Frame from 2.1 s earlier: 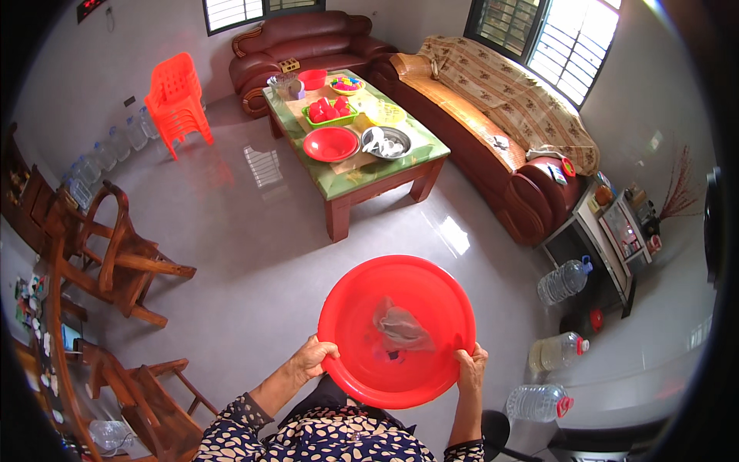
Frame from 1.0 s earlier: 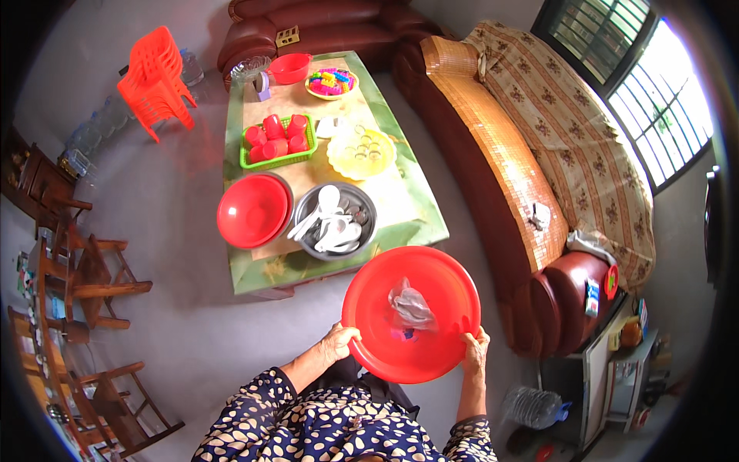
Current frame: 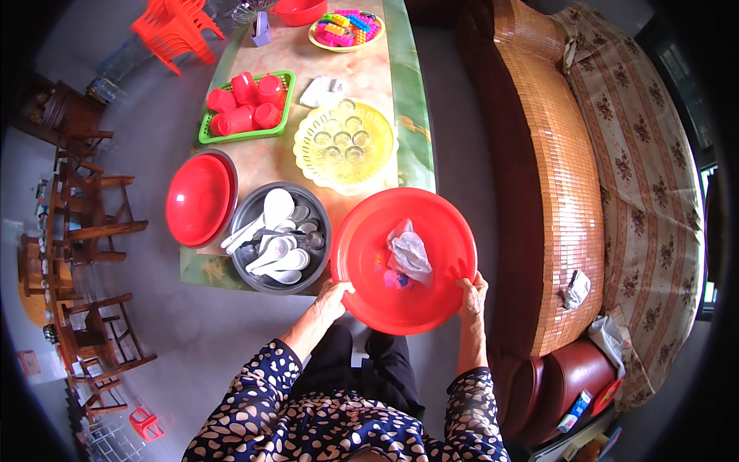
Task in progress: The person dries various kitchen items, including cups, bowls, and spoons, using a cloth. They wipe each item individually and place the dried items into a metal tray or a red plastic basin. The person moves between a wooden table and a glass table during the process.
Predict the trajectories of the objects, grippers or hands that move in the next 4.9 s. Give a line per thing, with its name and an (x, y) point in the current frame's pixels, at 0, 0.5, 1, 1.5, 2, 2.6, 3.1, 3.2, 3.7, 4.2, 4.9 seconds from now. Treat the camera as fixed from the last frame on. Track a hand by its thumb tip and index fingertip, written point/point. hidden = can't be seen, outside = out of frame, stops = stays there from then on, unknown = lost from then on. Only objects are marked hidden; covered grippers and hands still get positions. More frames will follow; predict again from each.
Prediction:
large red plastic basin: (403, 261) (403, 256) (393, 245) stops
grey-white cloth: (409, 253) (411, 248) (410, 236) (410, 236) (410, 236) (410, 236) (410, 236) (410, 236) (410, 236) hidden hidden
bunch of white and metal spoons: (276, 240) (276, 240) (276, 240) (288, 239) (287, 238) (284, 234) (278, 229) (279, 230) (331, 232) (397, 247) (400, 240)
left hand: (353, 289)/(353, 279) (315, 295)/(303, 287) (278, 228)/(262, 209) (286, 238)/(281, 235) (282, 239)/(283, 242) (284, 247)/(290, 246) (284, 247)/(289, 242) (280, 247)/(285, 241) (333, 255)/(335, 245) (396, 262)/(393, 264) (391, 281)/(372, 254)
right hand: (459, 282)/(461, 266) (459, 265)/(462, 255) (289, 275)/(290, 284) (294, 252)/(306, 275) (291, 248)/(310, 262) (297, 245)/(309, 245) (288, 247)/(304, 242) (287, 248)/(301, 242) (341, 255)/(354, 246) (406, 264)/(404, 260) (406, 271)/(418, 270)

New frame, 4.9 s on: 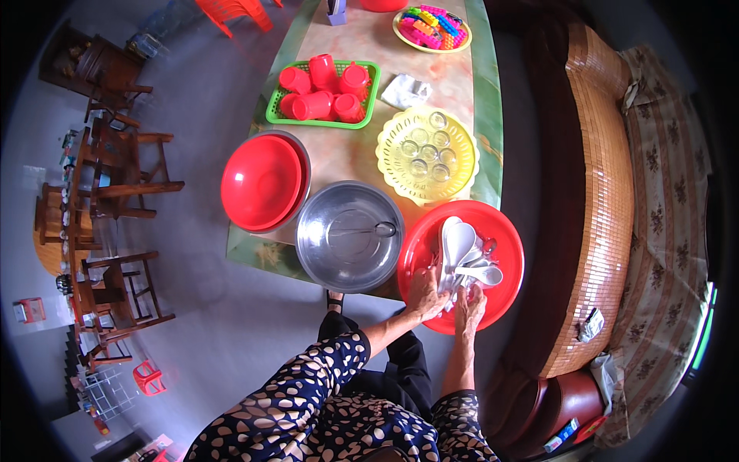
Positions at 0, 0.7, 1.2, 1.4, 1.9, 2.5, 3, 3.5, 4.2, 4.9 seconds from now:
steel basin: (350, 236) (350, 236) (367, 250) (343, 275) (190, 315) (123, 379) (124, 406) (126, 412) (115, 412) (112, 404)
left hand: (445, 292)/(431, 264) (322, 274)/(310, 266) (347, 274)/(348, 270) (332, 298)/(333, 290) (220, 349)/(221, 342) (147, 395)/(150, 394) (141, 421)/(145, 421) (141, 422)/(143, 419) (129, 422)/(129, 419) (123, 412)/(123, 407)
right hand: (461, 286)/(469, 285) (371, 245)/(371, 242) (422, 253)/(430, 242) (419, 244)/(424, 233) (268, 256)/(269, 242) (129, 364)/(130, 361) (126, 386)/(126, 385) (119, 392)/(125, 396) (146, 390)/(149, 389) (167, 402)/(170, 403)

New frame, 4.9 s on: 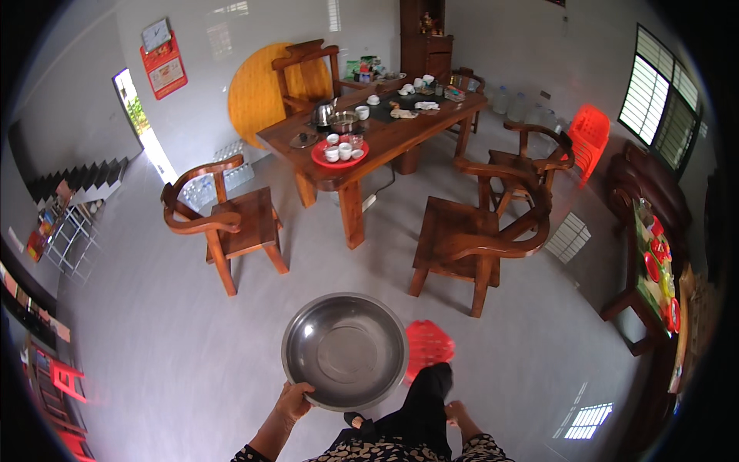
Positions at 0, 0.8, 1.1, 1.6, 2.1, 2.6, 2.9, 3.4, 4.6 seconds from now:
steel basin: (345, 351) (528, 294) (536, 258) (572, 263) (614, 285) (637, 303) (644, 310) (648, 315) (651, 306)
left hand: (309, 386)/(311, 372) (496, 316)/(496, 308) (509, 278)/(509, 269) (548, 267)/(550, 262) (600, 285)/(599, 284) (630, 300)/(627, 301) (639, 310)/(634, 313) (643, 314)/(639, 312) (647, 313)/(645, 312)
right hand: (437, 410)/(440, 414) (509, 394)/(504, 398) (521, 378)/(515, 381) (522, 382)/(518, 384) (566, 405)/(561, 407) (609, 363)/(605, 366) (623, 357)/(619, 355) (640, 340)/(636, 339) (652, 351)/(650, 353)

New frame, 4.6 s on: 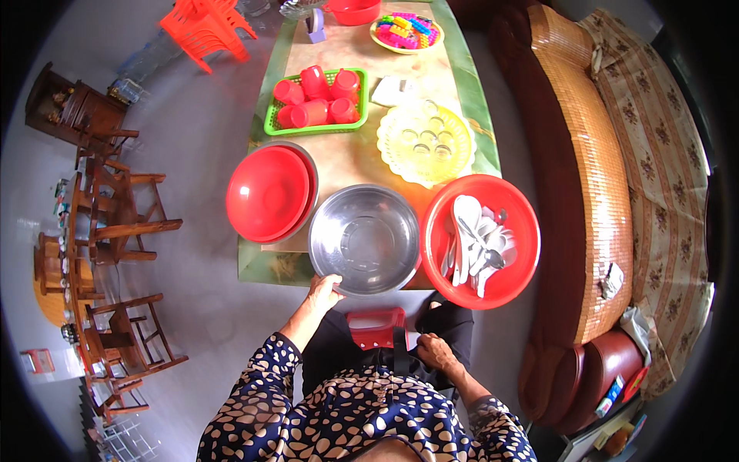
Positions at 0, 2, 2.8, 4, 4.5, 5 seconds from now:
metal spoon: hidden (478, 237) (487, 232) (452, 216) (436, 215) (438, 210)
left hand: (341, 277)/(339, 273) (323, 275)/(312, 263) (471, 249)/(475, 245) (451, 231)/(451, 222) (434, 233)/(435, 223) (437, 227)/(433, 221)
right hand: (419, 347)/(419, 344) (497, 275)/(502, 265) (496, 251)/(501, 237) (481, 221)/(485, 216) (473, 224)/(473, 216) (482, 214)/(484, 212)

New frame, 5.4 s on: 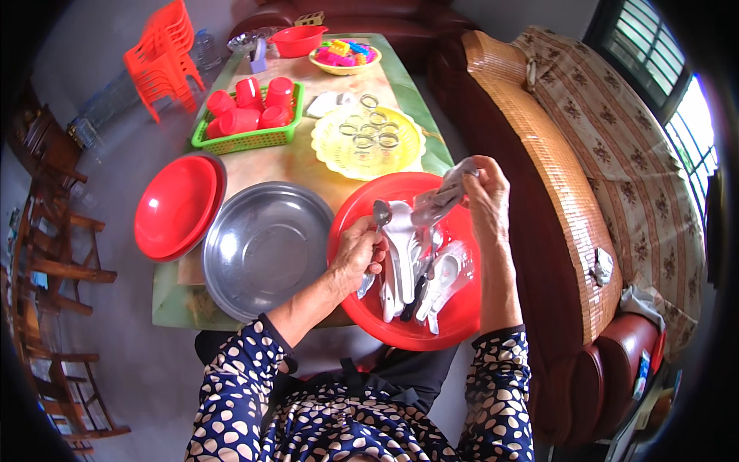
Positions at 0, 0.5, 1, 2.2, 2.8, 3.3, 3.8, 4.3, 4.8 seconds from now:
grey-white cloth: (445, 194) (431, 218) (417, 205) (403, 227) (396, 202) (404, 241) (401, 260) (410, 273) (430, 279)
metal spoon: (376, 234) (380, 232) (404, 226) (388, 226) (388, 228) (389, 230) (389, 223) (404, 216) (392, 207)
left hand: (381, 238)/(387, 225) (385, 227)/(390, 222) (409, 232)/(416, 226) (384, 220)/(399, 215) (377, 207)/(392, 204) (378, 207)/(395, 198) (380, 195)/(392, 184) (402, 207)/(414, 208) (394, 216)/(402, 214)
right hand: (467, 174)/(464, 163) (437, 216)/(438, 207) (415, 211)/(420, 200) (413, 245)/(412, 246) (402, 206)/(403, 191) (402, 259)/(412, 258) (393, 279)/(405, 280) (405, 290)/(401, 295) (421, 296)/(424, 297)

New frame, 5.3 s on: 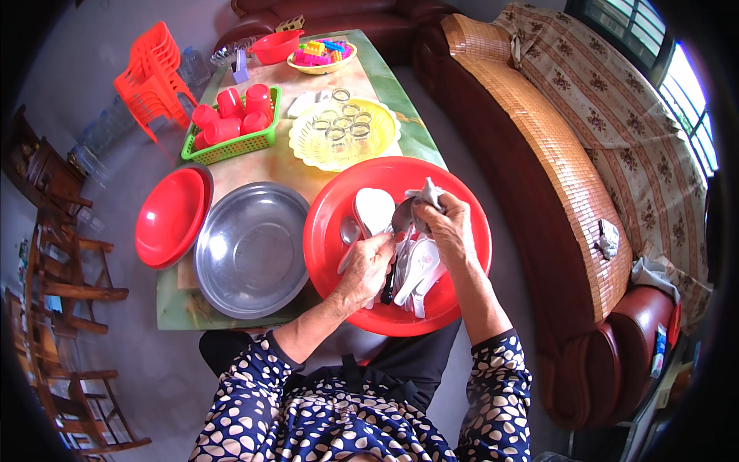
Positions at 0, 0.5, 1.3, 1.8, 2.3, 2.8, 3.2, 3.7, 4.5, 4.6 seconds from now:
grey-white cloth: (426, 199) (427, 208) (425, 220) (424, 222) (433, 231) (405, 231) (399, 216) (398, 188) (402, 215) (385, 217)
metal spoon: (396, 225) (397, 228) (259, 228) (253, 253) stops
left hand: (393, 241)/(398, 246) (392, 241)/(397, 235) (262, 237)/(258, 234) (257, 252)/(249, 243) (364, 256)/(354, 242) (372, 251)/(361, 231) (367, 232)/(372, 233) (378, 246)/(383, 227) (360, 226)/(368, 227) (357, 221)/(367, 236)
right hand: (418, 205)/(417, 204) (421, 202)/(419, 204) (419, 228)/(414, 223) (417, 227)/(420, 228) (426, 246)/(440, 218) (417, 247)/(413, 221) (412, 221)/(404, 208) (408, 200)/(400, 185) (408, 226)/(407, 220) (394, 229)/(390, 218)

